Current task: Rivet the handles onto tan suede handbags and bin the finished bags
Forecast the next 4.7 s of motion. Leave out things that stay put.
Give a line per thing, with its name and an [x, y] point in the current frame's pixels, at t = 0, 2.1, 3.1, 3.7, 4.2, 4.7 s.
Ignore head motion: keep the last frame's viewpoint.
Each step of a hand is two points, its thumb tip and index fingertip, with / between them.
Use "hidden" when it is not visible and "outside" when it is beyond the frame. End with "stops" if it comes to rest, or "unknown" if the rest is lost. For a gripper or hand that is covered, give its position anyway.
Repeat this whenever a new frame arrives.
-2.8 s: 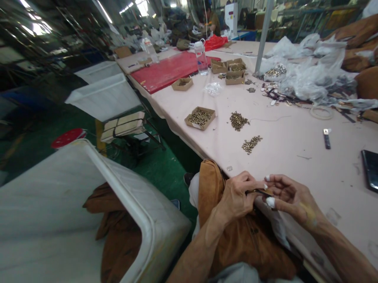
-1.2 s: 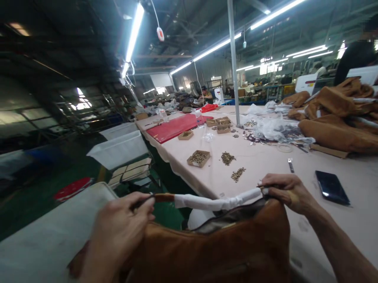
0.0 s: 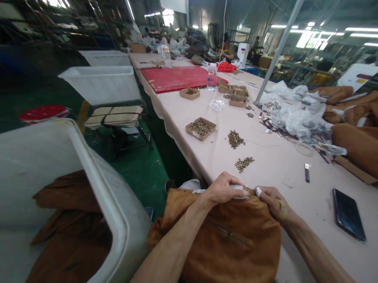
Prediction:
right hand: [257, 191]/[259, 203] [232, 147]/[231, 149] [248, 192]/[246, 192] [247, 192]/[249, 192] [244, 194]/[247, 192] [253, 194]/[256, 191]

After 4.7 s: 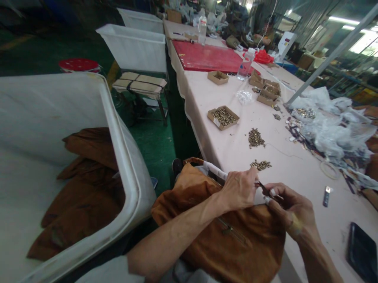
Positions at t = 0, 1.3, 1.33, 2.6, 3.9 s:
left hand: [256, 189]/[258, 180] [259, 199]/[258, 194] [259, 199]/[258, 194] [257, 199]/[255, 195] [259, 198]/[255, 191]
right hand: [269, 200]/[272, 197] [273, 168]/[275, 171] [273, 168]/[275, 171] [263, 197]/[263, 198] [264, 197]/[262, 192]

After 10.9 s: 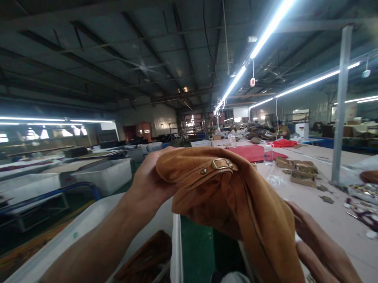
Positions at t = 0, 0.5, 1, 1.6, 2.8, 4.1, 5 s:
tan suede handbag: hidden [213, 202] [225, 277] [225, 282] outside outside outside
right hand: [293, 245]/[286, 202] [303, 278]/[288, 244] [289, 276]/[287, 273] [281, 254]/[278, 249] outside [308, 244]/[304, 240] outside

